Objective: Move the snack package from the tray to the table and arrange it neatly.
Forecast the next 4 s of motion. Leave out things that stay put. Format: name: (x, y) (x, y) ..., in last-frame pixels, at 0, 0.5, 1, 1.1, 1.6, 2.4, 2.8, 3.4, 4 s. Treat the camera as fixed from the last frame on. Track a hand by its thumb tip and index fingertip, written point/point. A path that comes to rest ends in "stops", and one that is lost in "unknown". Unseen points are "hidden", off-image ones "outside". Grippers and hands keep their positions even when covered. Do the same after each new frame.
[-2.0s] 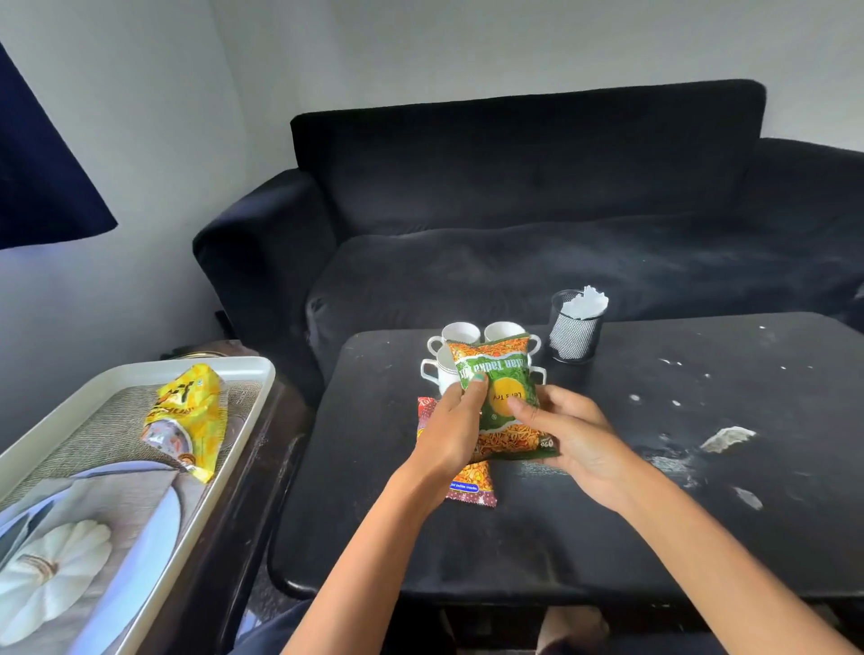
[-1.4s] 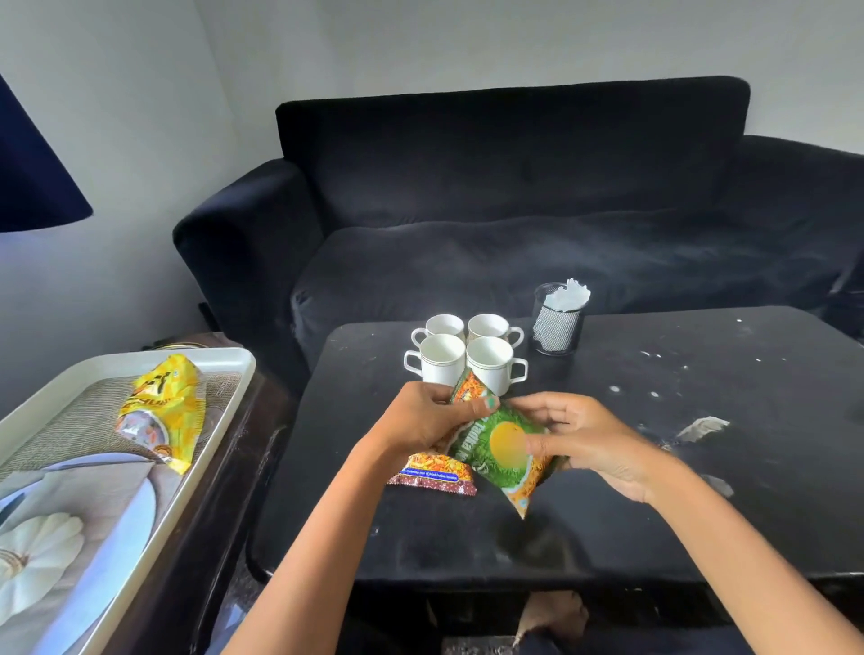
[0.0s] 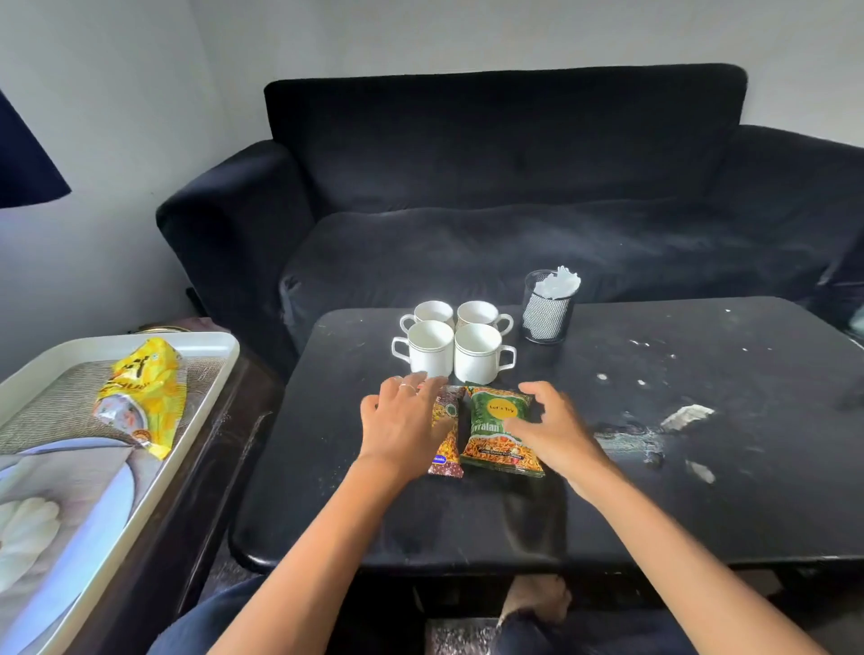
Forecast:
green snack packet: (501, 431) (487, 428) (423, 431) (417, 432) (427, 437) stops
maroon and orange Mixture snack packet: (429, 432) (401, 422) (359, 426) (355, 427) (341, 435) stops
yellow Zoff soya chunks packet: (143, 394) (143, 394) (143, 394) (143, 394) (143, 394) (132, 382) (134, 357) (403, 343) (479, 361)
left hand: (451, 410)/(444, 370) (422, 463)/(416, 392) (374, 470)/(375, 398) (371, 471)/(371, 398) (360, 418)/(361, 361) (113, 413)/(93, 431) (124, 391)/(95, 388) (364, 363)/(370, 356) (460, 373)/(461, 385)
right hand: (507, 418)/(515, 383) (464, 434)/(475, 383) (403, 439)/(412, 386) (397, 440)/(408, 386) (401, 395)/(408, 361) (131, 366)/(178, 336) (155, 352)/(181, 338) (408, 355)/(410, 337) (483, 361)/(479, 341)

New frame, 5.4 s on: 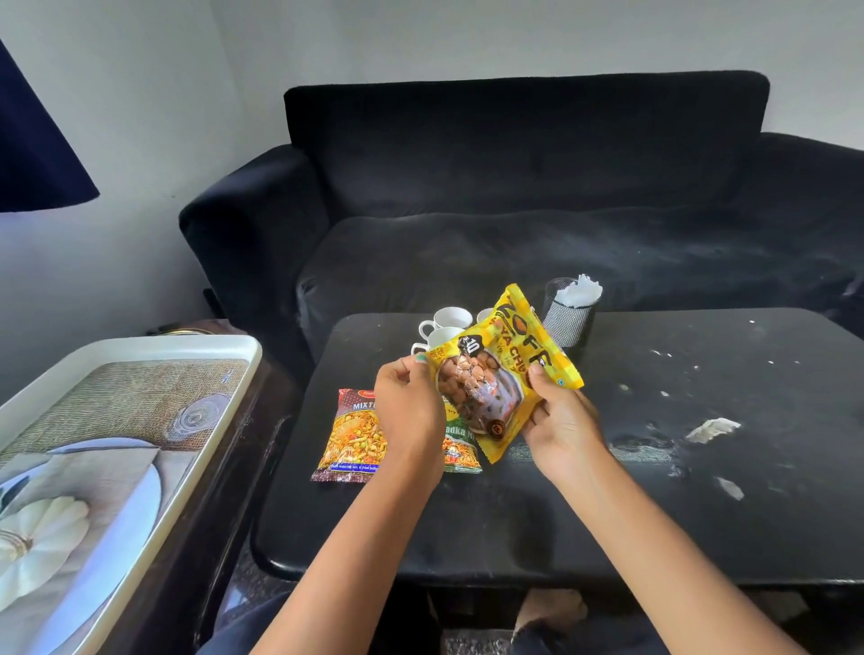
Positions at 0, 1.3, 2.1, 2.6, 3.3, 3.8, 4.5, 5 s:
green snack packet: (456, 443) (456, 443) (456, 443) (456, 443) (456, 443) (433, 426) (447, 433) (455, 431)
yellow Zoff soya chunks packet: (499, 373) (505, 388) (486, 337) (520, 337) (553, 347) (564, 433) (550, 443) (549, 442)
left hand: (416, 357)/(433, 375) (431, 318)/(451, 333) (441, 327)/(462, 356) (460, 362)/(477, 374) (533, 386)/(552, 396) (513, 420)/(513, 415) (473, 432)/(457, 390) (491, 440)/(467, 393)
right hand: (520, 365)/(525, 359) (559, 334)/(557, 346) (546, 355)/(544, 353) (583, 354)/(579, 354) (571, 346)/(552, 345) (563, 438)/(575, 416) (526, 430)/(554, 392) (507, 432)/(549, 397)

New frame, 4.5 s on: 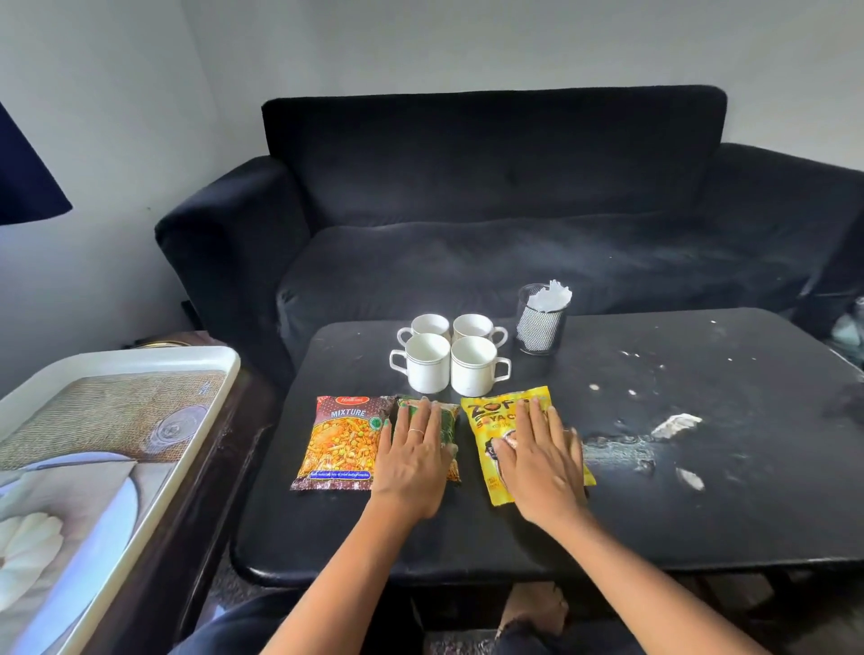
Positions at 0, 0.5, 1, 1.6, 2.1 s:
left hand: (449, 435)/(433, 394) (466, 441)/(443, 397) (463, 448)/(463, 423) (468, 449)/(469, 417) (465, 461)/(463, 412)
right hand: (500, 431)/(526, 393) (482, 433)/(521, 399) (480, 445)/(481, 426) (485, 454)/(483, 413) (485, 447)/(483, 414)

